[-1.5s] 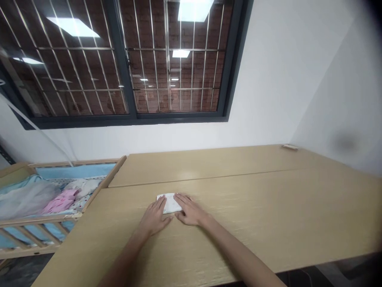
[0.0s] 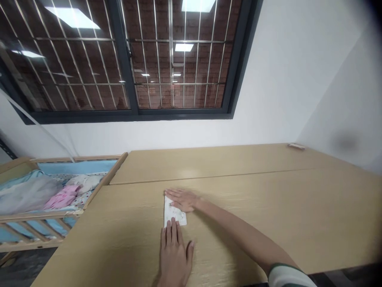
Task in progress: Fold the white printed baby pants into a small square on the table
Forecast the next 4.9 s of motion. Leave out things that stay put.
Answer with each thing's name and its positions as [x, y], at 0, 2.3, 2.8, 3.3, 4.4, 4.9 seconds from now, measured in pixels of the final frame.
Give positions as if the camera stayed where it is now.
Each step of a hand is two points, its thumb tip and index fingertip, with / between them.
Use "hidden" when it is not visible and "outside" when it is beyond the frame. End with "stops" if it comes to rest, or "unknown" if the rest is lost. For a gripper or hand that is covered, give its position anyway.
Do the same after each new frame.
white printed baby pants: [175, 210] hidden hidden [155, 263] [178, 225] [176, 227]

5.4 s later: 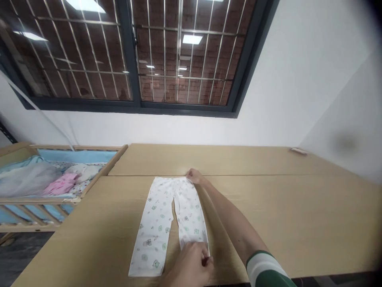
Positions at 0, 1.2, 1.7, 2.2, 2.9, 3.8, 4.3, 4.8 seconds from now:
white printed baby pants: [171, 222] [151, 217] [156, 222] [164, 215] [168, 232] [171, 199] stops
right hand: [188, 176]/[189, 176] [123, 256]/[115, 233] [152, 186]/[150, 177] [160, 175]/[157, 167] outside/[165, 277] [173, 184]/[171, 177] [158, 210]/[153, 199] [170, 182]/[169, 172]

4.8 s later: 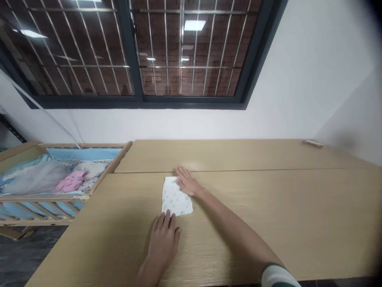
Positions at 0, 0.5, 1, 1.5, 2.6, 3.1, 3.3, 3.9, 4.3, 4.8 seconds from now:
white printed baby pants: [176, 197] [175, 197] [178, 208] [177, 197] [175, 194] [177, 192] [178, 189] [174, 205] [175, 200] [175, 197]
left hand: [175, 226]/[174, 214] [166, 216]/[170, 215] [166, 226]/[167, 221] [167, 201]/[167, 201] [176, 202]/[168, 187] [175, 201]/[172, 188] [170, 193]/[172, 187] [169, 211]/[165, 209] [180, 222]/[176, 207] [182, 225]/[177, 213]
right hand: [176, 179]/[175, 169] [190, 215]/[185, 204] [194, 224]/[188, 214] [190, 197]/[188, 198] [180, 193]/[179, 181] [182, 204]/[177, 185] [184, 196]/[178, 183] [178, 191]/[176, 185] [177, 183]/[176, 180] [166, 209]/[159, 193]

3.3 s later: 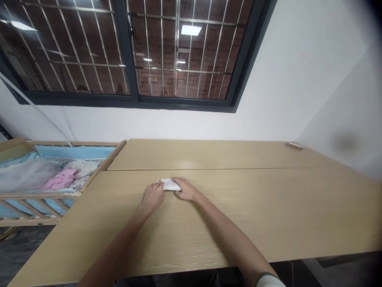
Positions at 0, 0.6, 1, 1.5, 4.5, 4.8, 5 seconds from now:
white printed baby pants: [170, 185] [167, 200] [167, 195] [167, 193] [122, 257] [156, 230] [169, 220]
left hand: [163, 189]/[165, 184] [161, 205]/[158, 204] [171, 215]/[168, 201] [173, 218]/[169, 207] unknown
right hand: [176, 192]/[170, 180] [170, 188]/[169, 182] [169, 180]/[168, 177] [158, 203]/[152, 188] [148, 238]/[142, 236] [202, 197]/[193, 188] [197, 182]/[194, 183]

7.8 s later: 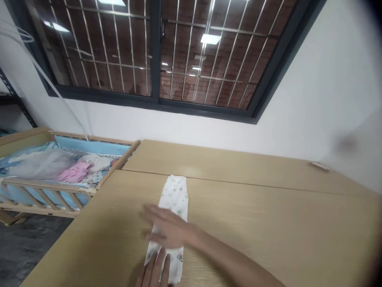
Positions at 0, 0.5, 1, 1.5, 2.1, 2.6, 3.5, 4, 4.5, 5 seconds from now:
white printed baby pants: [170, 222] [170, 226] [178, 220] [182, 226] [192, 218] [183, 206] [185, 205] [183, 205] [185, 199] [183, 193]
right hand: [150, 233]/[144, 209] [167, 201]/[162, 189] [178, 180]/[175, 172] outside/[185, 278] [207, 237]/[199, 234] [189, 185]/[186, 185] [174, 207]/[168, 196] [183, 187]/[179, 179] [196, 214]/[189, 207] [193, 189]/[193, 188]

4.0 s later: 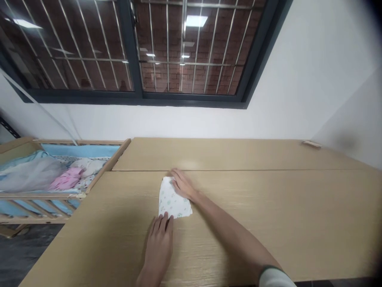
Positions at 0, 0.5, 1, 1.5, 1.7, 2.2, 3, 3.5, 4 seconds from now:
white printed baby pants: [173, 199] [173, 192] [174, 186] [174, 184] [172, 186] [173, 186] stops
left hand: [165, 228]/[172, 216] [162, 207]/[164, 207] [162, 182]/[163, 184] [177, 189]/[172, 177] [172, 192]/[166, 180] [173, 195]/[170, 182] [169, 190]/[167, 183] [187, 205]/[184, 195] [187, 204]/[183, 191]
right hand: [172, 181]/[168, 173] [185, 206]/[179, 200] [183, 182]/[183, 181] [172, 192]/[170, 177] [174, 189]/[175, 176] [181, 194]/[178, 179] [175, 175]/[176, 170] [168, 194]/[159, 187] [174, 177]/[170, 170]

